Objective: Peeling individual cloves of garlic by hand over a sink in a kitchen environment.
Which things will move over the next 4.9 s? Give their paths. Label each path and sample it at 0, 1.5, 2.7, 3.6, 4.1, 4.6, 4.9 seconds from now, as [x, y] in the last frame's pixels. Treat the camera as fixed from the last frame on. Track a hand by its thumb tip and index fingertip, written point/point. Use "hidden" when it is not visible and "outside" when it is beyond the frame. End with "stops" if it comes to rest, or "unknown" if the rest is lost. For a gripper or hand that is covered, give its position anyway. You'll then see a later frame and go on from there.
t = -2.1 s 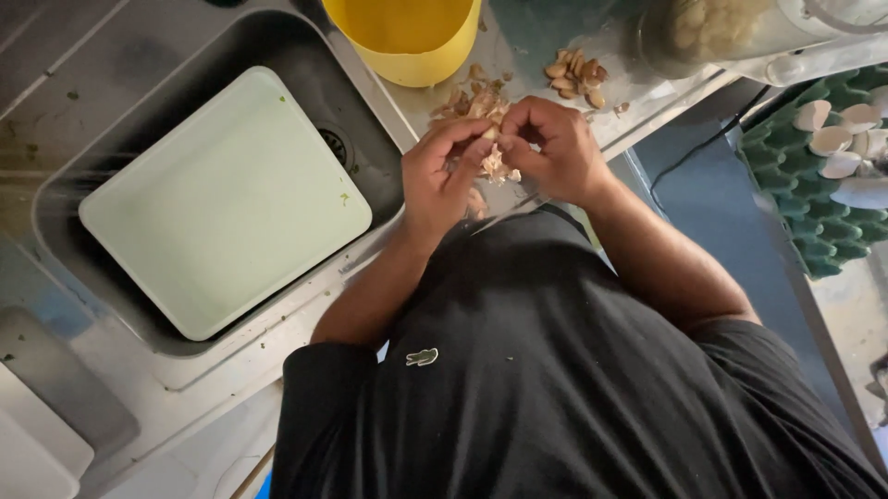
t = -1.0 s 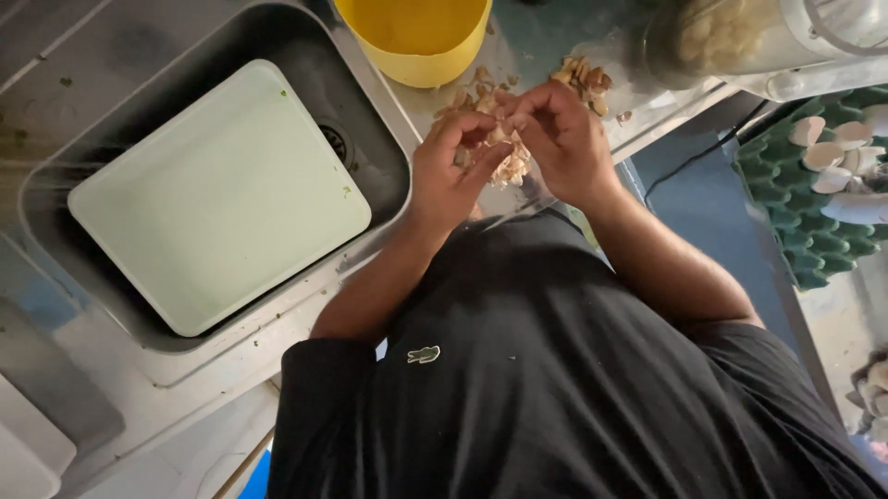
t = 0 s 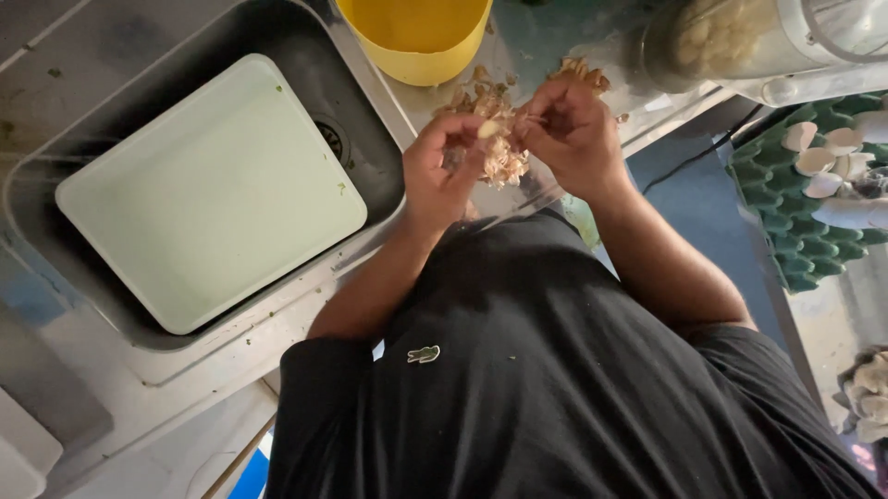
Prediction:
garlic clove: [488, 129] [456, 119] [447, 119] [490, 145] hidden hidden hidden
left hand: [489, 142]/[484, 126] [456, 135]/[454, 104] [445, 128]/[436, 117] [480, 150]/[476, 132] [481, 161]/[480, 143] [468, 154]/[465, 143] [503, 129]/[504, 122]
right hand: [517, 122]/[533, 115] [508, 133]/[510, 142] [509, 122]/[498, 114] [491, 158]/[503, 144] [887, 13]/[876, 45] [500, 186]/[488, 146] [597, 118]/[611, 105]

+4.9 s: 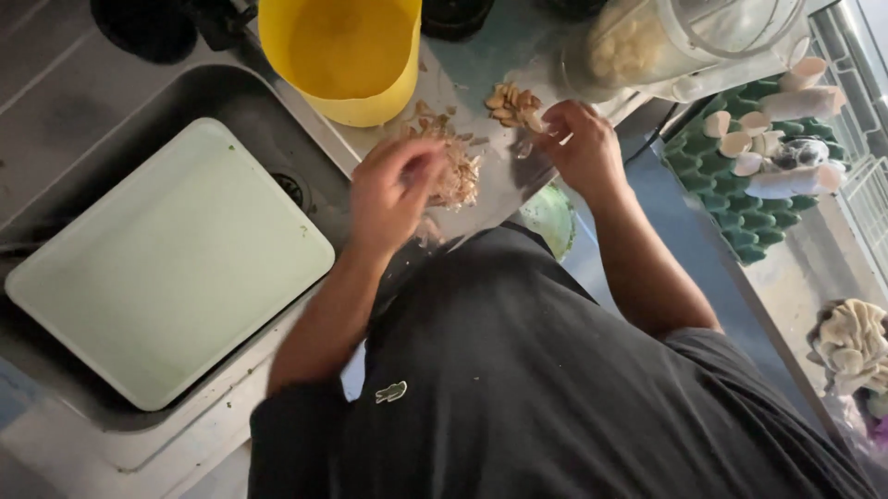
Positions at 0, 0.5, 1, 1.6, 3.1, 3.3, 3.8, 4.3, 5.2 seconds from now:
garlic clove: hidden hidden hidden [466, 142] [417, 159] [432, 161] [436, 173] [441, 160] [438, 167]
left hand: [443, 159]/[443, 152] [499, 113]/[500, 95] [473, 98]/[481, 81] [458, 151]/[464, 130] [411, 169]/[411, 149] [430, 175]/[424, 153] [435, 181]/[432, 162] [441, 174]/[433, 152] [429, 171]/[427, 154]
right hand: [532, 135]/[542, 122] [553, 107]/[554, 91] [525, 91]/[522, 87] [505, 130]/[514, 133] [468, 165]/[454, 164] [432, 163]/[444, 158] [446, 163]/[450, 170] [446, 161]/[453, 158] [444, 173]/[451, 160]

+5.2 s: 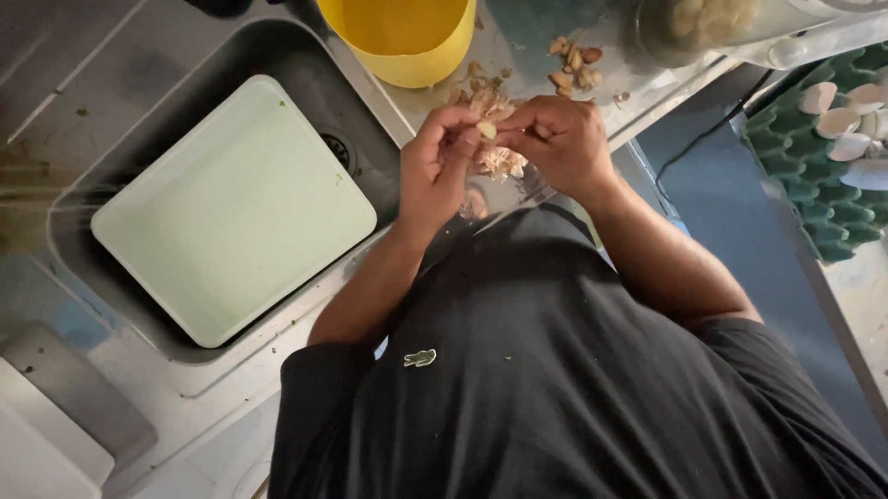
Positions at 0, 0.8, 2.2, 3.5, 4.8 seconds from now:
garlic clove: [486, 130] [488, 139] [461, 112] hidden hidden
garlic clove: hidden [535, 134] hidden hidden [504, 133]
left hand: [476, 134]/[476, 115] [479, 137]/[487, 123] [445, 117]/[440, 97] [480, 147]/[483, 138] [497, 144]/[499, 114]

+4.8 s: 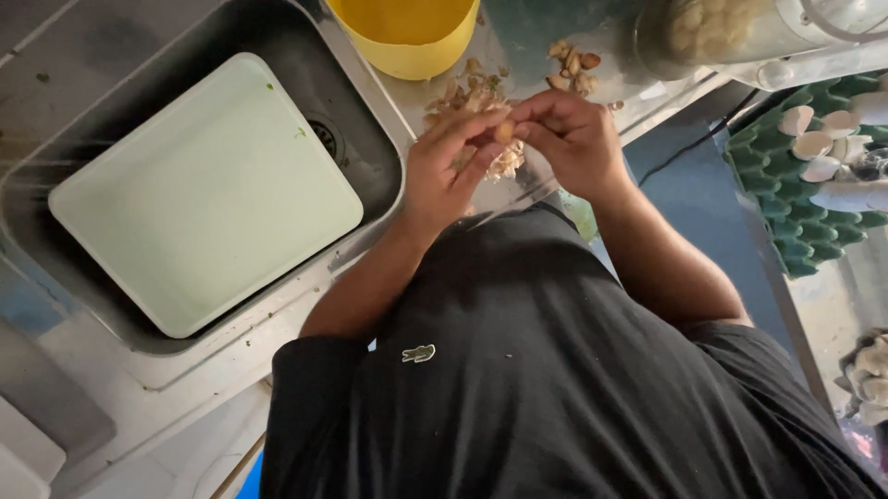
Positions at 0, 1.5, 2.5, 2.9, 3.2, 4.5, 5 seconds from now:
garlic clove: [504, 132] [496, 141] [495, 132] [472, 124] [480, 130] [505, 152] [499, 143]
left hand: [498, 142]/[502, 112] [500, 146]/[492, 132] [491, 141]/[486, 137] [465, 132]/[459, 130] [478, 140]/[468, 127] [502, 158]/[504, 143] [488, 140]/[489, 126]
right hand: [513, 123]/[513, 116] [507, 142]/[508, 146] [506, 138]/[509, 142] [502, 145]/[502, 153] [506, 142]/[511, 127] [511, 152]/[512, 147] [501, 154]/[505, 138]

